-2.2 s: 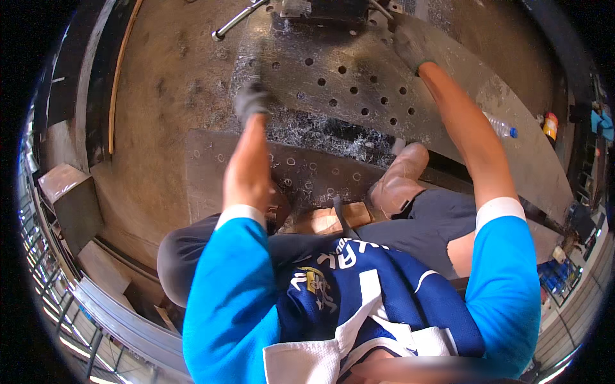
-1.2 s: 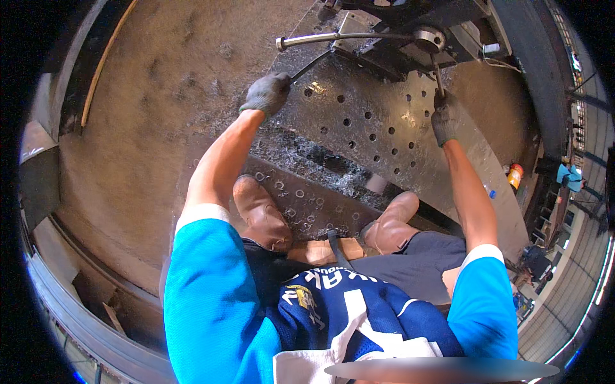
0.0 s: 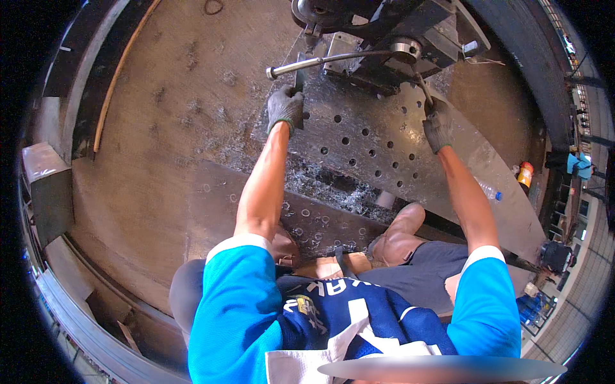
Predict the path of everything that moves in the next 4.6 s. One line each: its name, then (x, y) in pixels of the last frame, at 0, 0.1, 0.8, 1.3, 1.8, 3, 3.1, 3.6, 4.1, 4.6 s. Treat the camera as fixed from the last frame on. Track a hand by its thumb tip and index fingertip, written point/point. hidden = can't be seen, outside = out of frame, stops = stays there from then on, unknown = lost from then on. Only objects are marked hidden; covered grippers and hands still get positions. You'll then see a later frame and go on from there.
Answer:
flat green metal scraper strip: (299, 86) (293, 80) (301, 93) (226, 137) (237, 283) (331, 318) (308, 321) (293, 268) (288, 283) hidden
left hand: (302, 92)/(299, 90) (300, 89)/(298, 87) (297, 102)/(290, 99) (219, 168)/(212, 165) (247, 295)/(240, 296) (350, 319)/(352, 320) (330, 319)/(330, 322) (313, 255)/(307, 257) (296, 264)/(289, 269) (268, 182)/(262, 181)
right hand: (427, 107)/(427, 101) (424, 106)/(424, 100) (418, 98)/(419, 93) (420, 106)/(416, 101) (414, 102)/(412, 103) (430, 83)/(429, 86) (430, 83)/(435, 88) (421, 86)/(422, 90) (422, 87)/(421, 91) (426, 86)/(422, 89)

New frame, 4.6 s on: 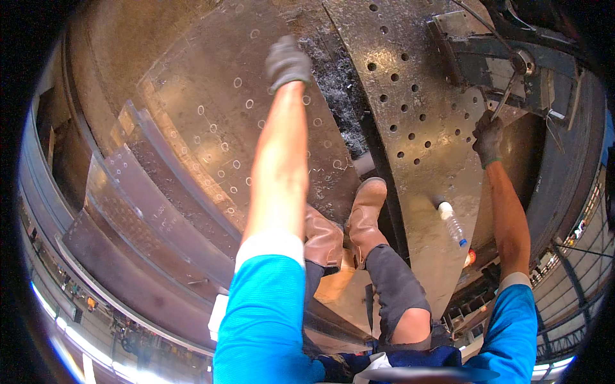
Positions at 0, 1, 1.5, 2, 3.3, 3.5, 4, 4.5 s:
red and grey magnetic drill: (530, 58) (530, 58) (530, 58) (530, 58) (494, 44) (505, 30) (483, 10) (469, 26)
left hand: (294, 51)/(288, 48) (275, 98)/(271, 89) (353, 161)/(350, 152) (321, 169)/(319, 162) unknown
right hand: (488, 113)/(482, 112) (479, 113)/(475, 116) (481, 108)/(474, 110) (478, 104)/(475, 109) (431, 103)/(417, 104) (411, 94)/(396, 99) (425, 100)/(414, 103) (413, 107)/(408, 98)

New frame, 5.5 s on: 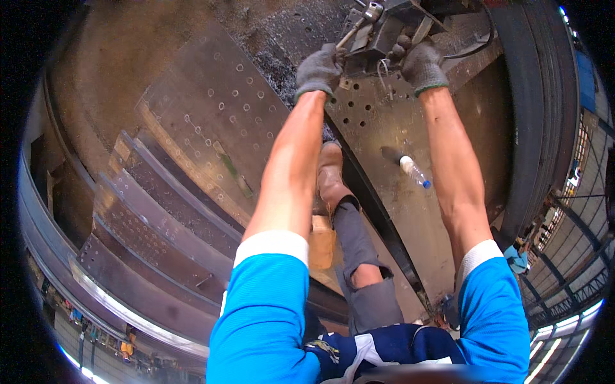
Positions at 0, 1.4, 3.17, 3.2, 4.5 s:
red and grey magnetic drill: (399, 21) (378, 72) (397, 95) (397, 97) (403, 103)
left hand: (343, 52)/(330, 56) (305, 124)/(297, 123) (316, 173)/(308, 173) (315, 177)/(308, 177) (313, 177)/(303, 177)
right hand: (417, 32)/(406, 29) (376, 104)/(368, 112) (386, 147)/(372, 143) (386, 151)/(372, 147) (380, 156)/(368, 155)

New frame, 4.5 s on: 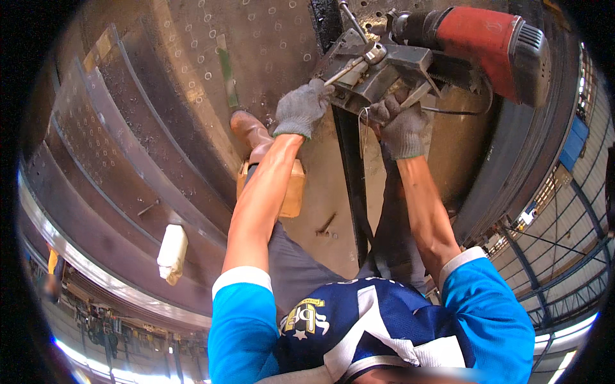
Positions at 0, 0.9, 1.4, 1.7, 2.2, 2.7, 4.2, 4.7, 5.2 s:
red and grey magnetic drill: (428, 65) (414, 91) (414, 94) (410, 84) (394, 75) (391, 83) (285, 112) (332, 131) (319, 149)
left hand: (329, 91)/(316, 90) (304, 115)/(297, 111) (310, 119)/(299, 117) (307, 113)/(295, 115) (305, 109)/(290, 110) (305, 124)/(294, 122) (343, 167)/(337, 162) (333, 207)/(275, 151) (311, 291)/(261, 281)
right hand: (409, 92)/(400, 85) (386, 107)/(377, 124) (389, 115)/(378, 132) (380, 113)/(366, 122) (350, 118)/(341, 118) (378, 117)/(363, 117) (387, 152)/(389, 150) (400, 137)/(403, 131) (393, 46)/(391, 44)

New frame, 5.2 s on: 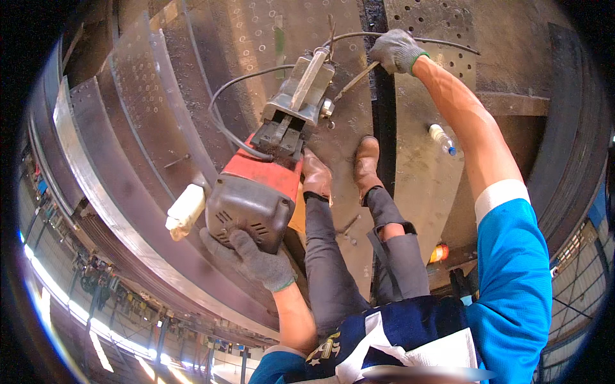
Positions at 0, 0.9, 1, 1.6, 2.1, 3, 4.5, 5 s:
red and grey magnetic drill: (279, 139) (255, 147) (254, 148) (251, 142) (255, 146) (281, 128) (258, 140) (270, 124)
left hand: (226, 233)/(210, 223) (182, 215)/(158, 191) (181, 221)/(162, 198) (198, 218)/(171, 201) (206, 227)/(184, 207) (305, 54)/(301, 71) (140, 241)/(134, 215) (255, 258)/(241, 247)
right hand: (388, 60)/(387, 58) (379, 134)/(379, 129) (381, 125)/(380, 120) (386, 134)/(386, 128) (390, 121)/(392, 116) (375, 131)/(372, 121) (286, 183)/(273, 189) (287, 196)/(276, 197)

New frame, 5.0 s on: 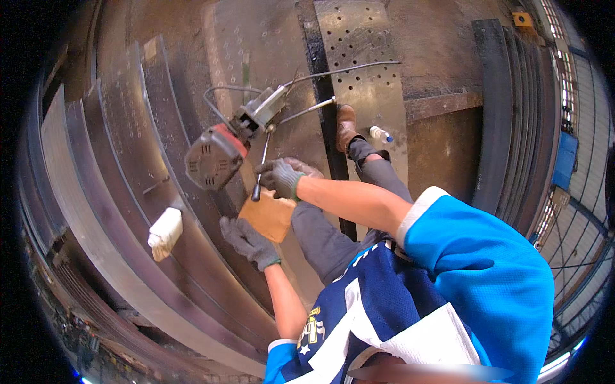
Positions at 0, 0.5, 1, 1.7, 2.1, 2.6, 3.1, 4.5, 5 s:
small plastic bottle with blue cap: (381, 135) (381, 135) (381, 135) (381, 135) (381, 135) (381, 135) hidden (306, 161) (273, 154)
black power cable: (346, 69) (346, 69) (355, 83) (238, 23) (250, 30) stops
left hand: (242, 223)/(228, 220) (305, 133)/(270, 124) (340, 113)/(315, 102) (348, 142)/(325, 140) (329, 105)/(305, 104) unknown
right hand: (265, 166)/(256, 171) (409, 74)/(400, 77) (375, 79)/(376, 79) outside (370, 45)/(362, 42) (441, 188)/(438, 186) (416, 179)/(410, 170) (302, 165)/(305, 162) (272, 171)/(269, 164)

